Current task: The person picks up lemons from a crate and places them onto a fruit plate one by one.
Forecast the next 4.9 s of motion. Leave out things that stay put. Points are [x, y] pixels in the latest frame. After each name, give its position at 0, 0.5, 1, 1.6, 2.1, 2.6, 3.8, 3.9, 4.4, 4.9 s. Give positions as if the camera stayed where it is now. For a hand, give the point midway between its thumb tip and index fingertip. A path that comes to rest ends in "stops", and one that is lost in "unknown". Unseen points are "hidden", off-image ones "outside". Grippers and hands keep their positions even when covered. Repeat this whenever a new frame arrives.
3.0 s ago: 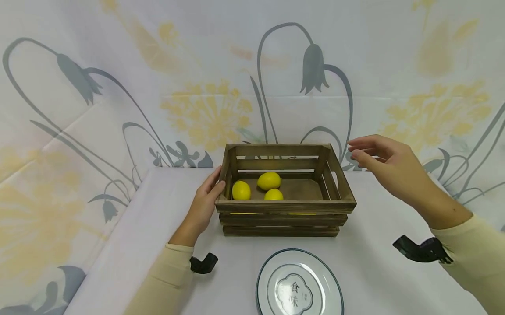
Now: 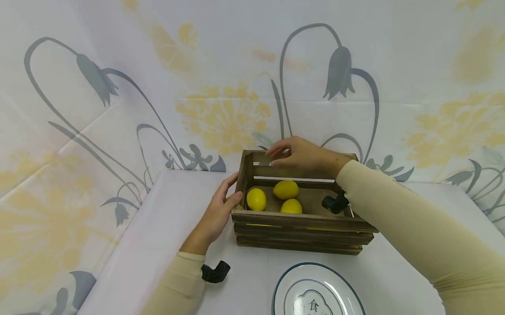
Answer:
yellow lemon: [256, 199] [256, 199] [256, 199] [256, 199] [256, 199] [254, 200] [253, 200] [254, 200] [255, 195] [258, 183]

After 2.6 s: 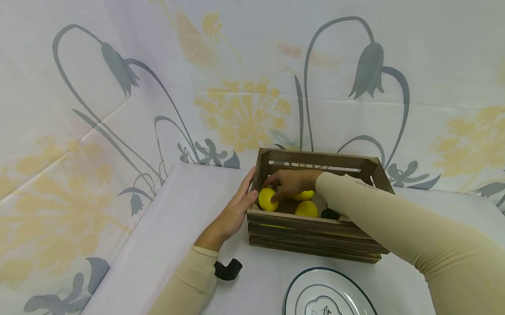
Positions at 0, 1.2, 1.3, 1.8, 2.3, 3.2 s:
yellow lemon: [268, 199] [268, 200] [268, 199] [270, 194] [274, 183] [282, 167]
right hand: [268, 194] [265, 198] [265, 199] [267, 192] [271, 181] [279, 165]

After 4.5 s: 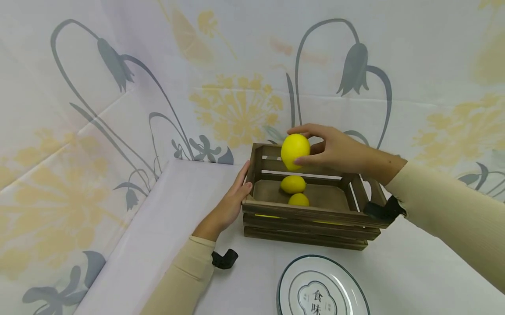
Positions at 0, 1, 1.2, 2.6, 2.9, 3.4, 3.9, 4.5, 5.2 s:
yellow lemon: hidden [313, 167] [315, 170] [327, 236] [329, 246] [324, 259] [318, 276] [317, 281] [316, 277]

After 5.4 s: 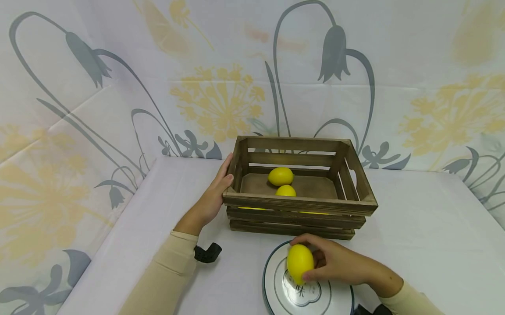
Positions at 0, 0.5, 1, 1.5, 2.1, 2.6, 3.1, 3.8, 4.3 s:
yellow lemon: [300, 263] [300, 258] [299, 255] [290, 253] stops
right hand: [297, 258] [296, 251] [298, 251] [297, 249] [302, 246] [310, 241] [309, 215] [303, 157] [291, 133]

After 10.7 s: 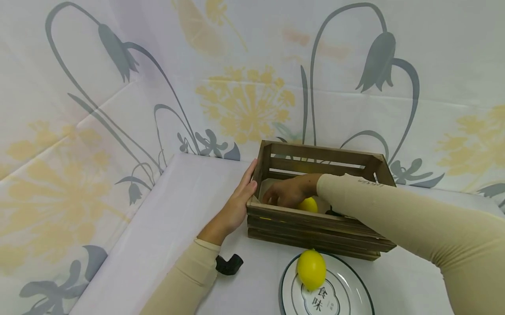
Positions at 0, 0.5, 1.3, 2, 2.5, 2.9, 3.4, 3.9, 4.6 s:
yellow lemon: hidden [271, 205] [281, 194] [295, 188] [303, 183] [314, 179] [325, 175] [331, 180] [337, 194]
right hand: [271, 213] [271, 204] [279, 192] [294, 185] [303, 181] [313, 177] [325, 174] [331, 178] [338, 191]

